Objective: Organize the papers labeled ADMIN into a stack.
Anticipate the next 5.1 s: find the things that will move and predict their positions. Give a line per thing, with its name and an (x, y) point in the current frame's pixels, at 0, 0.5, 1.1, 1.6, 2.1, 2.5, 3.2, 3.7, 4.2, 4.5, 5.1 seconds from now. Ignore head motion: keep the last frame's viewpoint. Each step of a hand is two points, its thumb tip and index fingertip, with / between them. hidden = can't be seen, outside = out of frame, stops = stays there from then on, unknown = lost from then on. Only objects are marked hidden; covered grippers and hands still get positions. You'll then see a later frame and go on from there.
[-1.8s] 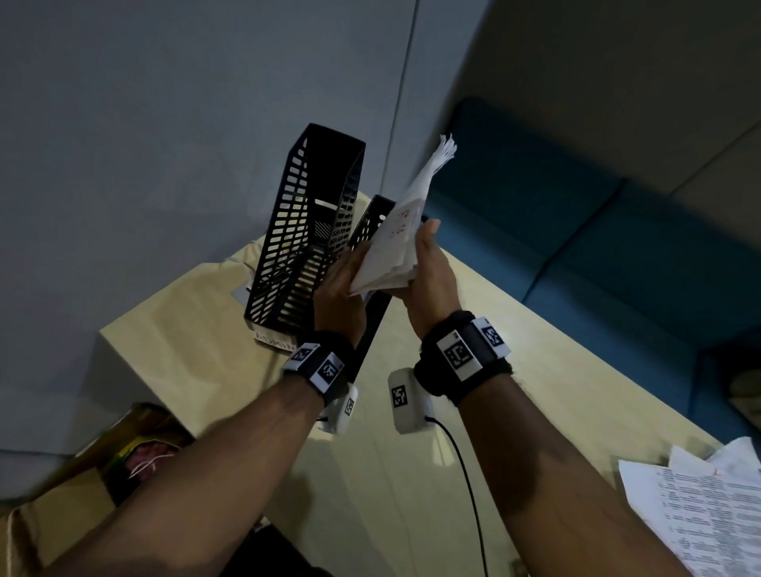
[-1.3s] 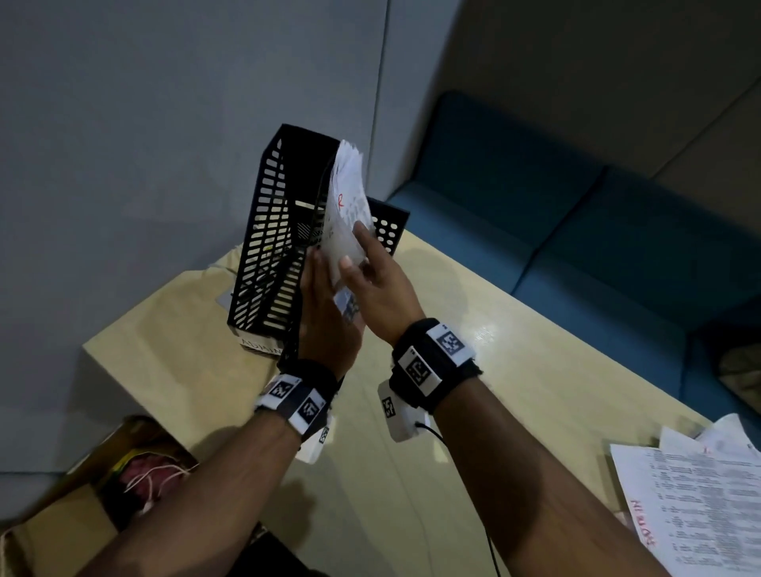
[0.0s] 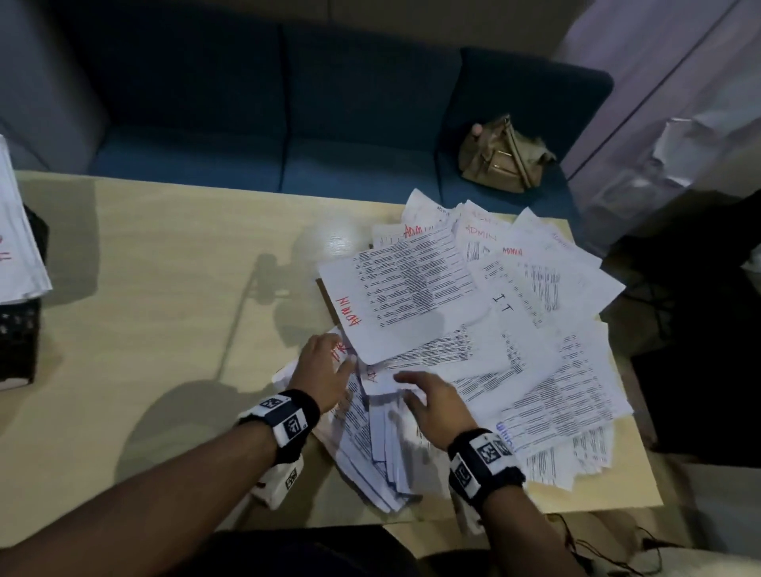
stack of papers labeled ADMIN: (404, 292) (423, 295) (393, 377) (370, 388) (331, 394) (328, 388) (323, 383) (342, 403) (346, 407) (352, 407) (356, 412)
sheets labeled ADMIN and I.T: (499, 333) (499, 333) (499, 333) (499, 333) (478, 331) (449, 318) (426, 256) (352, 373) (347, 375) (362, 374) (370, 396)
left hand: (352, 356)/(339, 340) (357, 337)/(359, 321) (330, 317)/(326, 288) (333, 349)/(327, 342) (285, 366)/(281, 352) (283, 367)/(270, 348) (279, 353)/(268, 348) (294, 356)/(304, 367) (316, 360)/(308, 334) (333, 366)/(309, 325) (323, 388)/(316, 365)
right hand: (408, 388)/(397, 372) (434, 349)/(434, 318) (417, 331)/(415, 327) (458, 326)/(460, 320) (434, 353)/(441, 307) (428, 319)/(422, 311) (466, 216)/(466, 204) (386, 326)/(382, 325) (372, 315)/(397, 288) (378, 318)/(375, 307) (454, 298)/(449, 276)

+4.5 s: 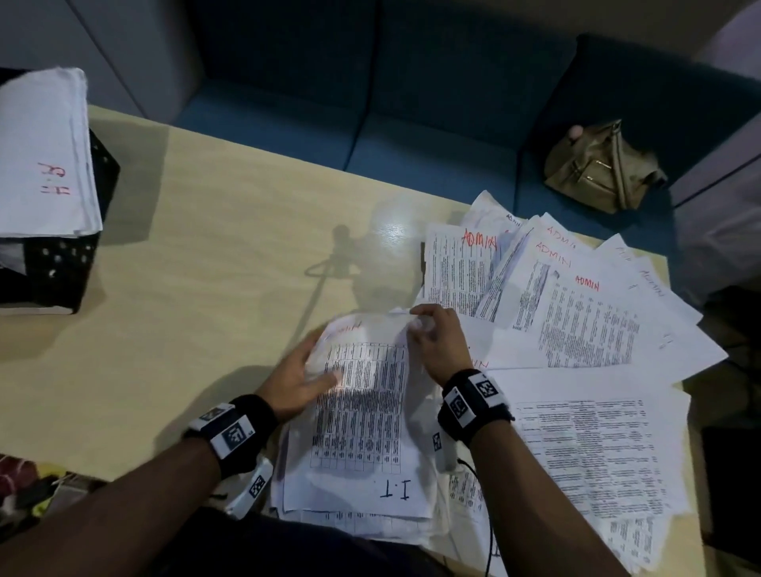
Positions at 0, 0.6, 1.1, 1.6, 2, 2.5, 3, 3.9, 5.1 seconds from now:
stack of papers labeled ADMIN: (359, 416) (363, 420) (362, 422) (347, 400) (345, 405) (337, 397) (332, 421) (333, 425) (327, 400)
sheets labeled ADMIN and I.T: (360, 410) (376, 425) (380, 446) (359, 420) (354, 422) (327, 416) hidden hidden hidden
sheet with blue Admin label: (589, 446) (568, 449) (567, 463) (507, 461) (482, 474) (482, 369) (321, 421) (319, 431) (319, 411)
sheets with red lowercase Admin label: hidden hidden hidden hidden hidden hidden (487, 420) (474, 434) (509, 310)
left hand: (349, 368)/(335, 318) (336, 385)/(335, 358) (334, 385)/(329, 362) (313, 364)/(309, 342) (311, 366)/(309, 340) (302, 346)/(305, 347) (283, 344)/(296, 323) (298, 355)/(314, 313) (292, 347)/(294, 321)
right hand: (411, 325)/(411, 312) (502, 324)/(502, 297) (528, 401)/(535, 370) (559, 376)/(570, 382) (545, 405)/(553, 402) (565, 292)/(562, 325) (403, 341)/(407, 345) (497, 369)/(533, 368) (598, 278)/(600, 278)

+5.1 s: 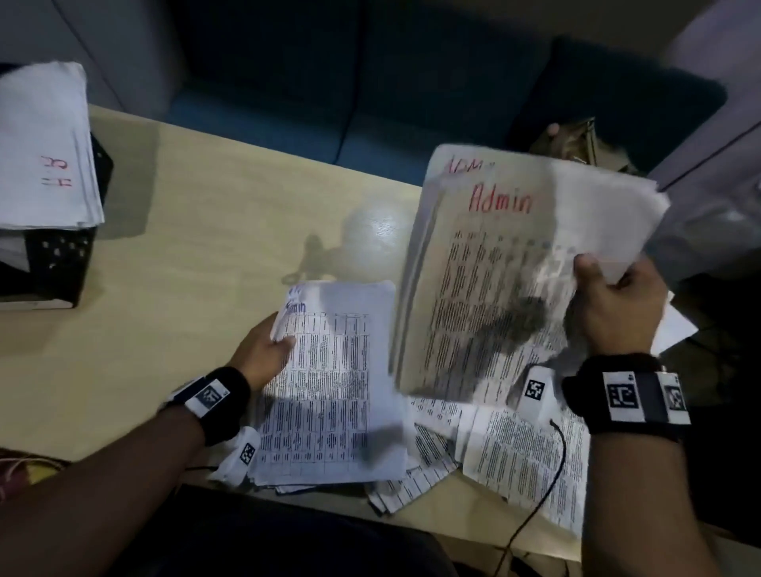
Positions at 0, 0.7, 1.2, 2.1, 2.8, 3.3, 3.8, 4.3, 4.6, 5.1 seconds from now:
stack of papers labeled ADMIN: (331, 383) (354, 405) (350, 404) (388, 375) (384, 375) (384, 395) (390, 388) (393, 412) (390, 413) (377, 393)
sheets with red lowercase Admin label: (505, 280) (358, 396) (353, 397) (393, 368) (391, 367) hidden hidden hidden hidden hidden
sheet with small red ADMIN label: (578, 325) (578, 325) (578, 325) (534, 313) (548, 286) (414, 338) (410, 362) (414, 393) (412, 396) (398, 377)
sheet with blue and black ADMIN labels: hidden hidden hidden hidden hidden (532, 289) (532, 289) (532, 289) (528, 288) (519, 262)
left hand: (295, 333)/(296, 309) (320, 347)/(319, 300) (323, 339)/(313, 292) (358, 321)/(351, 297) (356, 321)/(352, 304) (370, 305)/(353, 288) (377, 322)/(370, 284) (368, 333)/(386, 314) (358, 352)/(365, 299) (333, 336)/(351, 285)
right hand: (582, 252)/(584, 253) (402, 312)/(432, 289) (414, 309)/(415, 304) (555, 335)/(581, 325) (587, 319)/(610, 307) (440, 370)/(444, 364) (435, 314)/(474, 274) (458, 304)/(457, 305) (539, 333)/(583, 333) (547, 302)/(559, 296)

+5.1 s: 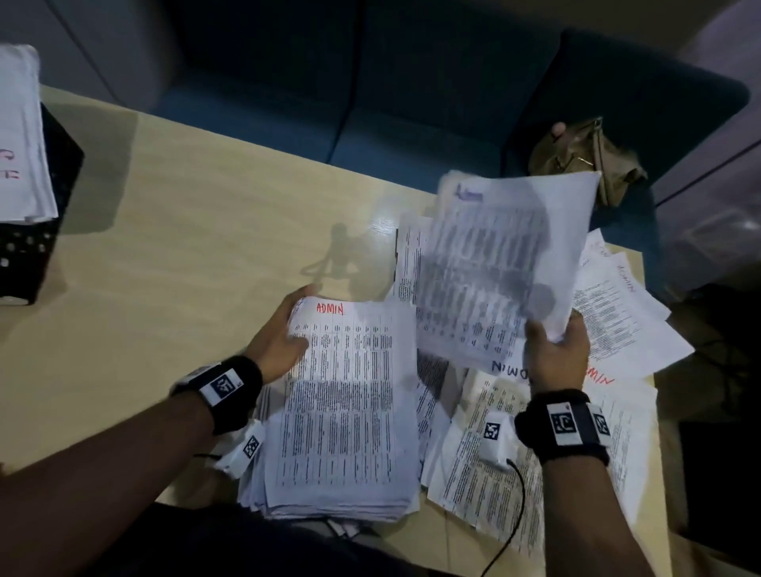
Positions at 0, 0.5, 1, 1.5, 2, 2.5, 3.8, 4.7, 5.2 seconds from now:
stack of papers labeled ADMIN: (342, 407) (338, 468) (340, 406) (337, 427) (342, 427) (342, 424) (363, 402) (355, 406) (344, 404)
sheet with blue and black ADMIN labels: (499, 274) (368, 348) (344, 398) (343, 424) (345, 426) (346, 424) (366, 402) hidden hidden
sheet with large red ADMIN label: (410, 262) (410, 262) (410, 262) (410, 262) (439, 280) (476, 280) (592, 345) (368, 369) (345, 387)
left hand: (300, 344)/(319, 291) (293, 320)/(303, 303) (313, 318)/(301, 279) (323, 336)/(327, 319) (316, 360)/(322, 345) (312, 360)/(322, 339) (327, 328)/(339, 310) (345, 311)/(332, 287) (332, 317)/(327, 293)
right hand: (529, 317)/(543, 312) (414, 369)/(438, 340) (409, 424)/(407, 373) (381, 338)/(390, 310) (475, 313)/(518, 298) (514, 311)/(521, 308) (645, 381)/(642, 392) (435, 403)/(437, 389) (383, 408)/(381, 366)

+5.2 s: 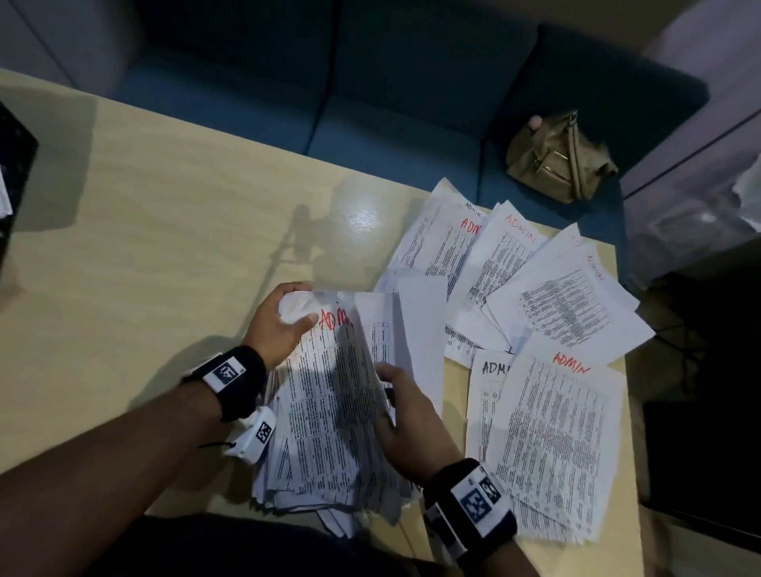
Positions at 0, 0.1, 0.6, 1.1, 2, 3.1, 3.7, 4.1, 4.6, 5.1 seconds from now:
stack of papers labeled ADMIN: (333, 404) (333, 406) (347, 407) (348, 406) (354, 407) (360, 411) (342, 416) (343, 424) (342, 423) (285, 401)
sheet with large red ADMIN label: (339, 393) (336, 395) (346, 395) (351, 401) (359, 398) (362, 401) hidden hidden hidden hidden
sheets with thin red ADMIN label: hidden hidden (457, 328) (457, 328) (458, 332) (566, 418) (352, 403) (348, 418) (347, 420) (288, 398)
left hand: (318, 316)/(312, 292) (315, 309)/(306, 293) (317, 328)/(307, 294) (324, 329)/(307, 295) (326, 343)/(325, 300) (324, 344)/(315, 294) (329, 325)/(308, 286) (316, 357)/(314, 322) (326, 363)/(310, 310) (234, 338)/(238, 330)
right hand: (373, 407)/(370, 365) (384, 395)/(386, 356) (406, 379)/(419, 397) (416, 374)/(430, 363) (460, 345)/(509, 344) (621, 424)/(649, 409) (415, 374)/(423, 362) (394, 351)/(441, 321) (400, 326)/(421, 316) (360, 397)/(387, 365)

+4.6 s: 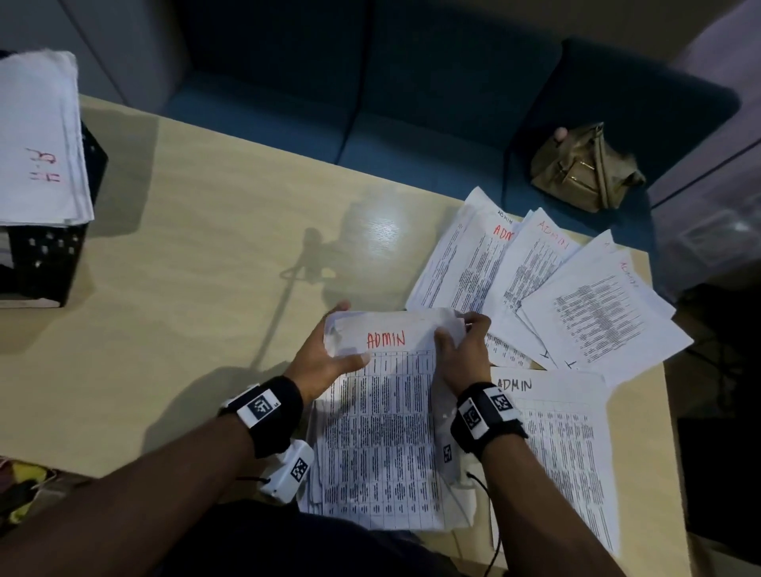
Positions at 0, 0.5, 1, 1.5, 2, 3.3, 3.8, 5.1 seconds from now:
stack of papers labeled ADMIN: (386, 419) (329, 398) (354, 399) (375, 415) (385, 429) (401, 375) (400, 373) (376, 394)
sheets with thin red ADMIN label: (390, 416) (332, 394) (354, 397) hidden hidden hidden hidden hidden
sheet with red HR label: hidden (404, 469) (544, 336) (384, 413) (394, 427) (407, 373) (404, 369) hidden
sheet with black ADMIN label: (561, 454) (561, 454) (561, 454) (561, 454) (561, 454) (603, 329) (563, 320) (413, 368)
left hand: (373, 359)/(355, 310) (282, 336)/(286, 328) (317, 333)/(319, 326) (353, 325)/(345, 296) (369, 352)/(376, 315) (365, 322)/(358, 306) (366, 321)/(358, 304) (350, 310)/(345, 306)
right hand: (440, 327)/(459, 318) (400, 396)/(424, 366) (613, 328)/(625, 325) (428, 388)/(445, 380) (422, 345)/(438, 321) (604, 352)/(642, 384) (577, 356)/(605, 343) (446, 347)/(451, 346)

